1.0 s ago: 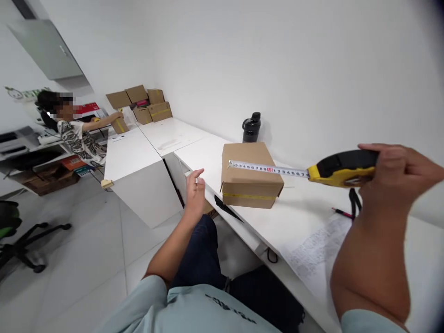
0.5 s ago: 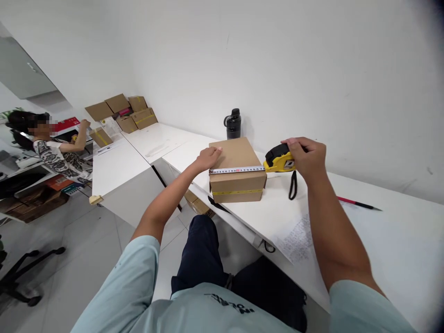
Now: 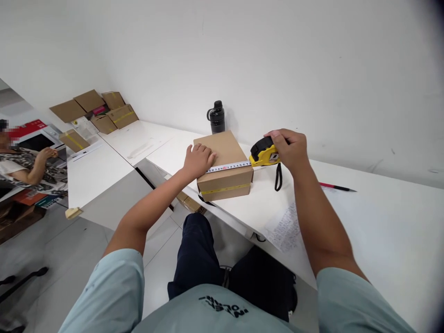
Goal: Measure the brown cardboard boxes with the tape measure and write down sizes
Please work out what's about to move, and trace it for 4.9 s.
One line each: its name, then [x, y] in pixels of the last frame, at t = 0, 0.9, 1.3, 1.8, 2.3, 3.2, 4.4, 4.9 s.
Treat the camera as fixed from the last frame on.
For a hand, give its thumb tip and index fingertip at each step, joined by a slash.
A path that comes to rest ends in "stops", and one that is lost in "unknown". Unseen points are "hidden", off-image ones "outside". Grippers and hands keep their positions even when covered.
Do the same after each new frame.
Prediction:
yellow and black tape measure: [265, 153] [266, 152] [267, 153] [268, 153] [267, 152] [274, 145] [254, 148] [245, 148]
left hand: [213, 154]/[212, 155] [214, 155]/[214, 153] [214, 155]/[214, 153] [214, 154]/[214, 153] [214, 154]/[214, 153] [210, 134]/[207, 148] [238, 142]/[232, 138] [235, 140]/[235, 132]
right hand: [270, 133]/[263, 140] [274, 133]/[267, 144] [274, 135]/[269, 145] [275, 134]/[269, 143] [273, 132]/[268, 144] [288, 123]/[275, 130] [250, 147]/[253, 133] [238, 149]/[245, 133]

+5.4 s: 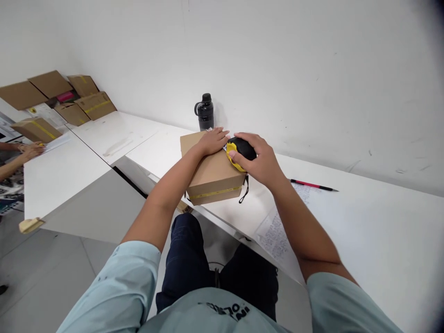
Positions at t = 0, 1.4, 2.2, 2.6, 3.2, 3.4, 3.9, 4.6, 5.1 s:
yellow and black tape measure: [240, 154] [240, 170] [243, 173] [237, 180] [245, 202] [247, 198] [237, 192] [221, 195] [236, 191]
left hand: [228, 138]/[227, 132] [227, 143]/[233, 138] [234, 141]/[239, 137] [240, 144]/[244, 140] [242, 140]/[242, 135] [241, 140]/[241, 134] [239, 140]/[239, 134] stops
right hand: [229, 152]/[231, 136] [229, 156]/[226, 155] [241, 157]/[243, 151] [234, 161]/[243, 158] [246, 183]/[254, 180] [247, 179]/[253, 176] [234, 176]/[243, 173] [204, 205]/[240, 177] [234, 196]/[245, 189]

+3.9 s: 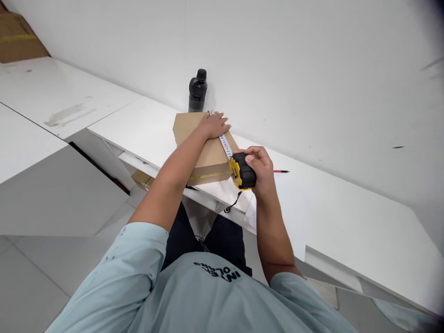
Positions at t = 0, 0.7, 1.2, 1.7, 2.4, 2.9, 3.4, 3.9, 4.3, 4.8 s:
yellow and black tape measure: [243, 171] [227, 174] [238, 171] [240, 170] [239, 171] [246, 174] [288, 182] [314, 180] [312, 172] [305, 170]
brown cardboard box with yellow tape: [207, 151] [207, 151] [207, 151] [207, 151] [207, 151] [207, 151] [193, 144] [196, 153] [187, 158] [201, 158]
left hand: [230, 126]/[228, 120] [229, 124]/[228, 120] [227, 125]/[227, 119] [227, 124]/[226, 119] [227, 124]/[226, 119] [230, 107]/[223, 94] [172, 96]/[169, 99] [161, 127]/[170, 131] [142, 181]/[157, 164] [181, 164]/[174, 148]
right hand: [245, 157]/[247, 155] [211, 184]/[245, 159] [242, 174]/[242, 169] [246, 181]/[262, 162] [248, 180]/[246, 165] [233, 178]/[255, 169] [320, 182]/[293, 173] [364, 175]/[333, 170] [356, 158]/[324, 159] [338, 155]/[320, 157]

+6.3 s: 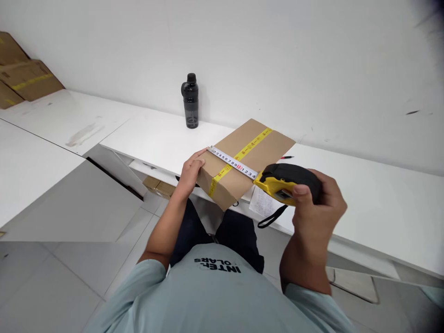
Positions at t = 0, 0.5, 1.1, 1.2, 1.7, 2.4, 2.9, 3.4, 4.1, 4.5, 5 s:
yellow and black tape measure: [289, 185] [306, 210] [298, 201] [292, 191] [259, 152] [246, 142] [243, 142] [242, 141] [241, 140] [240, 142] [235, 142]
brown cardboard box with yellow tape: [241, 161] [261, 161] [262, 158] [256, 153] [214, 147] [213, 136] stops
red and black pen: [278, 157] [278, 157] [278, 157] [278, 157] [278, 157] [278, 157] [278, 157] [274, 153] [276, 154] [304, 155] [294, 152]
left hand: [203, 159]/[210, 150] [218, 154]/[224, 149] [219, 150]/[223, 148] [211, 147]/[215, 146] [190, 146]/[187, 141] [230, 127]/[227, 129] [225, 135]/[223, 129] [225, 132]/[225, 124] stops
right hand: [291, 181]/[301, 172] [306, 219]/[324, 198] [303, 204]/[312, 194] [293, 192]/[303, 183] [252, 153]/[263, 146] [244, 136]/[254, 120] [244, 133]/[250, 117] [281, 153]/[281, 150] [290, 158]/[286, 155] [297, 141]/[288, 147] [285, 145]/[282, 153]

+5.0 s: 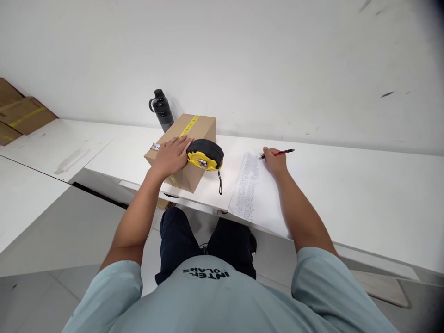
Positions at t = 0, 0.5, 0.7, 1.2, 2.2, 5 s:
yellow and black tape measure: [205, 155] [205, 154] [206, 155] [206, 154] [205, 162] [204, 166]

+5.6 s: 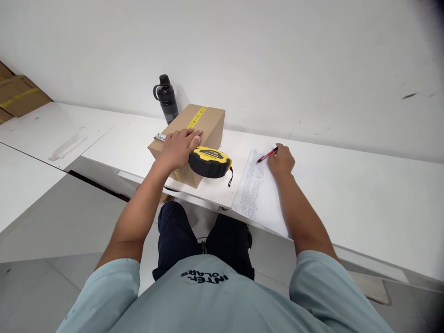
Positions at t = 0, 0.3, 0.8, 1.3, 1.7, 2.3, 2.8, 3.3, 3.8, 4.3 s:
yellow and black tape measure: [210, 162] [213, 163] [214, 160] [217, 147] [215, 153] [229, 138] [251, 128] [241, 137] [214, 148] [210, 144]
brown cardboard box with yellow tape: [189, 143] [189, 143] [189, 143] [189, 143] [189, 143] [188, 150] [192, 149] [195, 163] stops
left hand: [197, 137]/[200, 132] [197, 138]/[200, 134] [198, 143]/[203, 135] [197, 140]/[200, 136] [198, 142]/[199, 137] [194, 147]/[188, 134] [184, 167]/[185, 160] [113, 141]/[125, 138] [136, 143]/[140, 142] [145, 145]/[144, 141]
right hand: [273, 155]/[273, 146] [263, 152]/[268, 139] [206, 173]/[214, 149] [210, 153]/[214, 131] [205, 157]/[206, 138] [217, 133]/[227, 114] [241, 125]/[255, 100] [231, 136]/[238, 122] [208, 143]/[203, 134] [201, 152]/[205, 119]

